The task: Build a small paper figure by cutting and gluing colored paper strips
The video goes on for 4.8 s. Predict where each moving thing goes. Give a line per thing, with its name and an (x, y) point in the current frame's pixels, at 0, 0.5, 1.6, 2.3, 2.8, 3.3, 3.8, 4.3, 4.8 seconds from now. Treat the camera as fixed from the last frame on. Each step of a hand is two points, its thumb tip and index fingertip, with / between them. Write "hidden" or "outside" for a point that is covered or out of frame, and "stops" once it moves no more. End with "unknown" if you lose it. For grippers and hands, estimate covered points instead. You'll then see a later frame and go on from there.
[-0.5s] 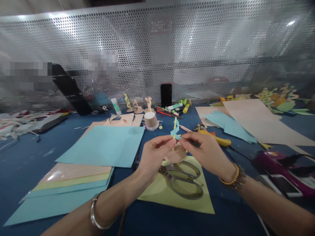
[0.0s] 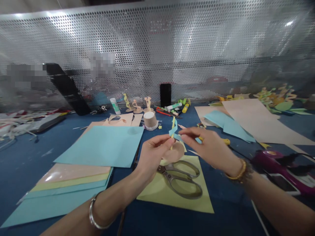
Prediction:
paper figure with yellow stem, blue strip and round base: (173, 136) (167, 138) (163, 139) (167, 141) (164, 139) stops
yellow hot glue gun: (217, 138) (207, 135) (208, 139) (210, 137) (208, 142) (207, 146) stops
left hand: (175, 139)/(173, 138) (169, 138)/(168, 140) (165, 139)/(168, 143) (169, 142)/(170, 144) (166, 140)/(166, 141) (165, 141)/(163, 139) stops
right hand: (186, 134)/(182, 132) (204, 139)/(208, 138) (192, 149)/(193, 153) (193, 146)/(189, 144) unknown

